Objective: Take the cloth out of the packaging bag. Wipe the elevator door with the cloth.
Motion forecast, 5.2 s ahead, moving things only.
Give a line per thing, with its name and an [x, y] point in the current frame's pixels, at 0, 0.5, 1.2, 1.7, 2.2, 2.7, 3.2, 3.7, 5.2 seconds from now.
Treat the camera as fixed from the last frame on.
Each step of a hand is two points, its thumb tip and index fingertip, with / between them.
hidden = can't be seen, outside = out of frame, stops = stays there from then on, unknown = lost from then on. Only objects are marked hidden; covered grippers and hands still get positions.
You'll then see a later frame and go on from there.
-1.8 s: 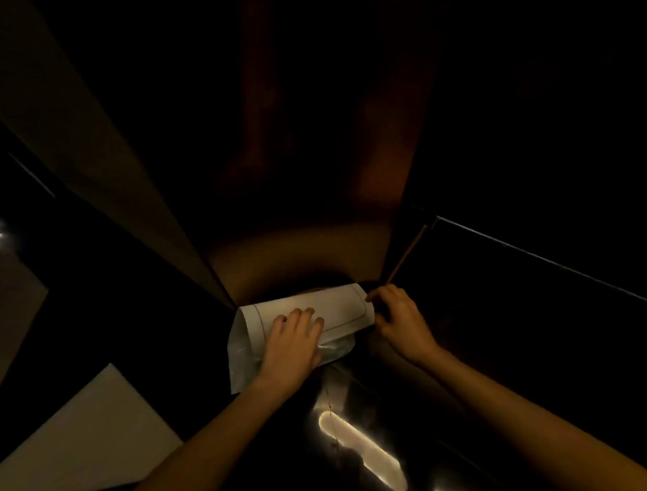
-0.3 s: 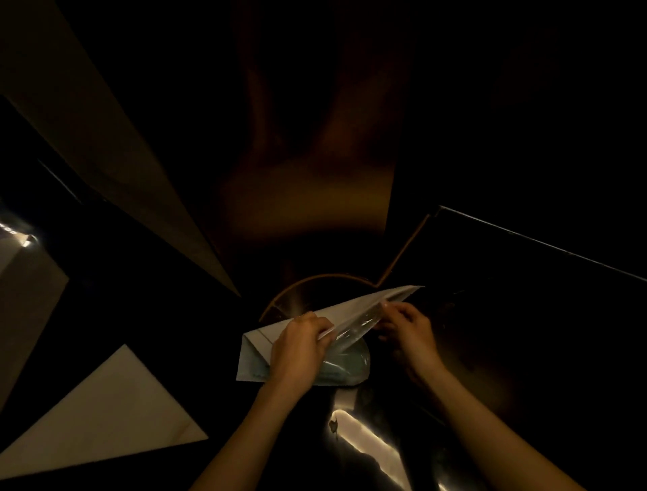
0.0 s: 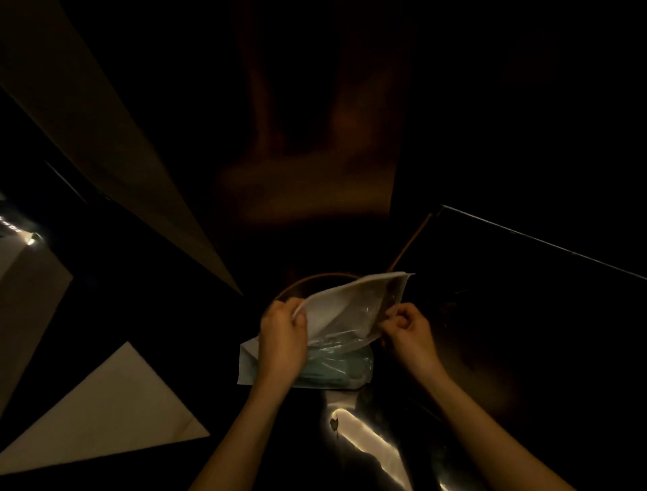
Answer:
white plastic packaging bag: [329, 334] [351, 275] [356, 300] [355, 304] [352, 286] [314, 316] [392, 153] hidden hidden
light blue cloth: [334, 368] [338, 344] [345, 303] [326, 324] [310, 316] [351, 256] outside hidden hidden
left hand: [299, 304]/[305, 299] [289, 257]/[291, 231] [316, 259]/[322, 253] [305, 257]/[319, 255] [296, 258]/[307, 256] [299, 236]/[307, 237] outside/[404, 5] unknown
right hand: [379, 325]/[383, 318] [394, 300]/[403, 290] [361, 331]/[347, 316] [336, 330]/[326, 307] [326, 315]/[321, 305] [390, 202]/[397, 211] outside unknown

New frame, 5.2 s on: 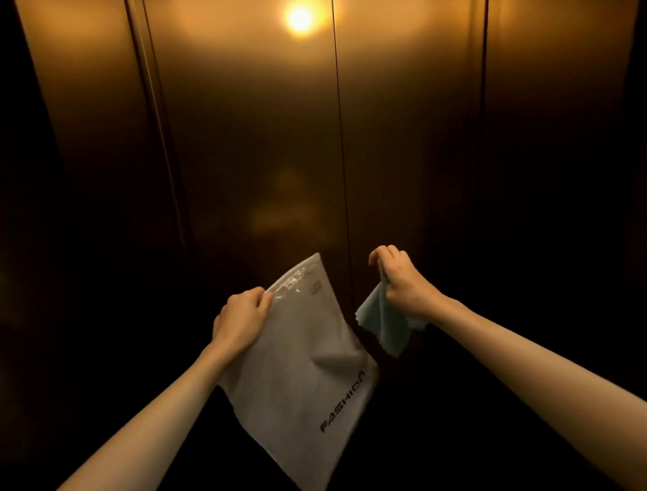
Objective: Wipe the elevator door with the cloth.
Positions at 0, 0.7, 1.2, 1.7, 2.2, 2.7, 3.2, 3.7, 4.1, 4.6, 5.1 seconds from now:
white plastic packaging bag: [300, 370] [296, 311] [297, 295] [292, 294] [294, 296] [290, 309] [300, 305] [299, 298] [293, 291] [290, 295] [284, 289]
light blue cloth: [386, 319] [363, 260] [362, 242] [357, 255] [363, 244] [369, 247] [368, 213] [366, 208] [369, 242] [364, 224] [365, 231]
left hand: [269, 288]/[269, 307] [292, 252]/[295, 254] [292, 242]/[294, 242] [294, 238]/[295, 238] [304, 237]/[302, 236] [306, 255]/[298, 246] [298, 271]/[304, 268] [290, 261]/[300, 251] [277, 252]/[290, 242] [276, 252]/[289, 255] [296, 248]/[290, 258]
right hand: [389, 283]/[369, 264] [369, 237]/[371, 237] [350, 235]/[351, 220] [356, 237]/[352, 232] [348, 252]/[346, 230] [357, 253]/[348, 240] [360, 226]/[349, 207] [356, 221]/[347, 202] [360, 259]/[348, 234] [348, 236]/[345, 214] [348, 243]/[344, 222]

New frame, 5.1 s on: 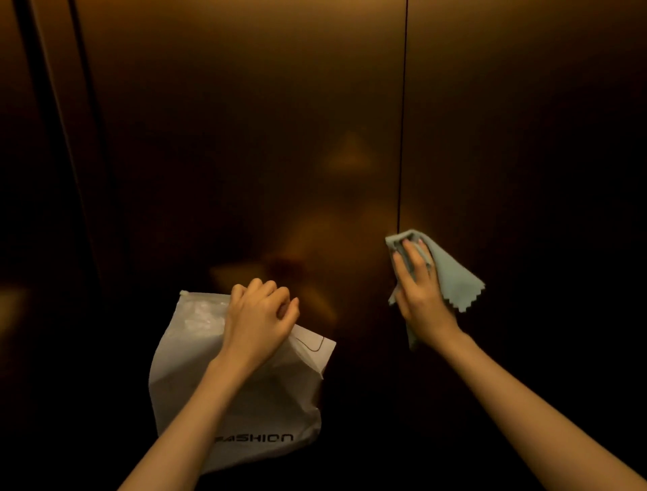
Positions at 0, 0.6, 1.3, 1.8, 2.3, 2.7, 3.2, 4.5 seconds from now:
white plastic packaging bag: [253, 385] [269, 400] [291, 410] [275, 434] [272, 460] [276, 468] [275, 458] [270, 326]
light blue cloth: [435, 271] [433, 274] [433, 271] [418, 334] [425, 324] [427, 337] [424, 239] [435, 160]
left hand: [293, 297]/[280, 315] [298, 300]/[287, 319] [313, 337]/[294, 328] [276, 339]/[265, 355] [278, 371]/[270, 386] [284, 376]/[273, 396] [285, 363]/[274, 382] [289, 233]/[269, 248]
right hand: [399, 288]/[395, 250] [397, 290]/[393, 253] [398, 286]/[390, 255] [391, 355]/[379, 317] [391, 337]/[388, 302] [401, 352]/[391, 317] [391, 251]/[389, 216] [405, 180]/[402, 133]

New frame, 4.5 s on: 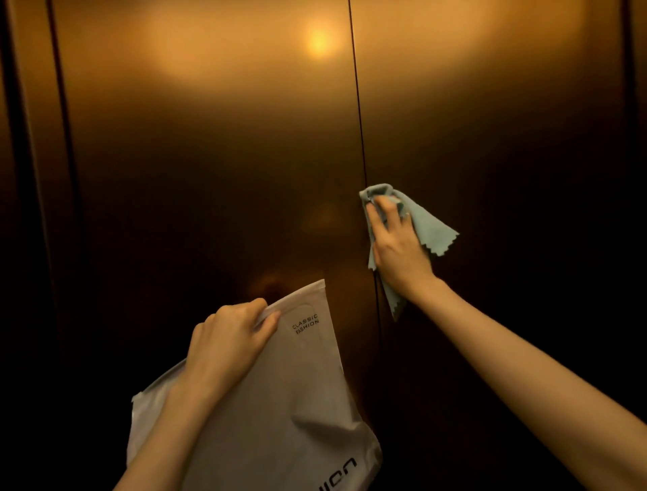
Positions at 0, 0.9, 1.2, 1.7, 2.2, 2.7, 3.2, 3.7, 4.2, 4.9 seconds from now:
white plastic packaging bag: [263, 410] [274, 340] [271, 312] [276, 262] [279, 216] [268, 156] [271, 143] [261, 280] [264, 368] outside
light blue cloth: [406, 225] [397, 130] [401, 151] [397, 97] [397, 49] outside outside [405, 94] [413, 210] [433, 357]
left hand: [278, 306]/[259, 323] [283, 244]/[269, 260] [279, 232]/[262, 243] [280, 178]/[261, 187] [285, 124]/[261, 125] [269, 71]/[244, 76] [266, 70]/[245, 79] [269, 194]/[255, 203] [287, 285]/[271, 297] [304, 376]/[286, 385]
right hand: [383, 243]/[374, 204] [366, 139]/[360, 98] [370, 164]/[361, 126] [366, 103]/[357, 63] [365, 50]/[356, 9] outside outside [371, 100]/[361, 63] [380, 223]/[370, 187] [406, 388]/[393, 346]

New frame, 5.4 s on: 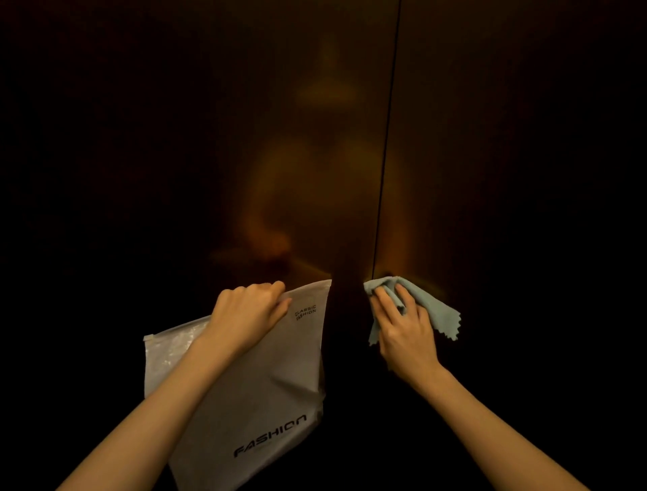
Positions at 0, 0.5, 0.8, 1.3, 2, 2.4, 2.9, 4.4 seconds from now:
white plastic packaging bag: [248, 383] [252, 429] [251, 461] [248, 464] [250, 490] outside outside outside
light blue cloth: [414, 307] [399, 360] [391, 386] [382, 345] [371, 349] [357, 430] [346, 489] outside
left hand: [293, 290]/[280, 292] [294, 337]/[282, 342] [291, 363]/[278, 370] [285, 370]/[274, 379] [271, 389]/[260, 401] [265, 442]/[255, 453] outside outside
right hand: [385, 335]/[380, 298] [383, 388]/[376, 348] [376, 400]/[366, 364] [372, 358]/[373, 321] [370, 367]/[373, 325] [361, 456]/[361, 413] outside/[354, 474] outside/[351, 482]

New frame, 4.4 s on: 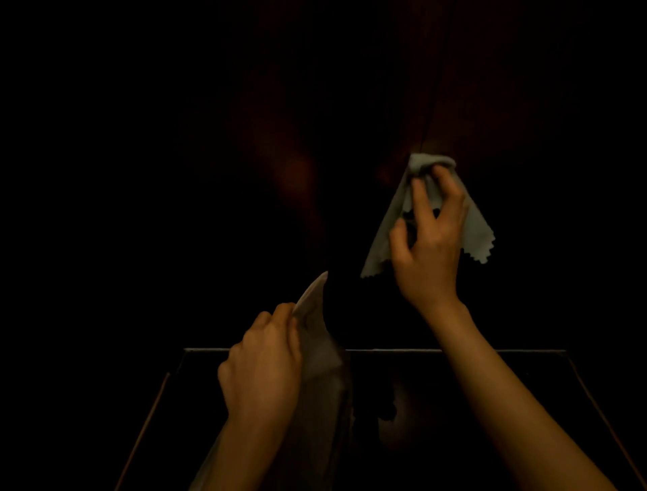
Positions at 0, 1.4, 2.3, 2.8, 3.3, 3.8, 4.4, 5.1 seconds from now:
white plastic packaging bag: [308, 395] [308, 431] [318, 423] [301, 423] [295, 432] [300, 437] [289, 429] [291, 423]
light blue cloth: [430, 208] [410, 291] [377, 331] [364, 311] [365, 341] [382, 266] [376, 221] [369, 336]
left hand: [293, 311]/[292, 301] [303, 332]/[299, 338] [303, 335]/[300, 342] [283, 338]/[281, 346] [277, 343]/[276, 350] [283, 343]/[281, 350] [277, 338]/[276, 344] [280, 343]/[277, 349]
right hand: [403, 213]/[417, 176] [397, 296]/[407, 266] [390, 338]/[389, 329] [375, 317]/[379, 308] [378, 344]/[381, 341] [377, 283]/[371, 279] [385, 228]/[392, 212] [376, 341]/[379, 336]

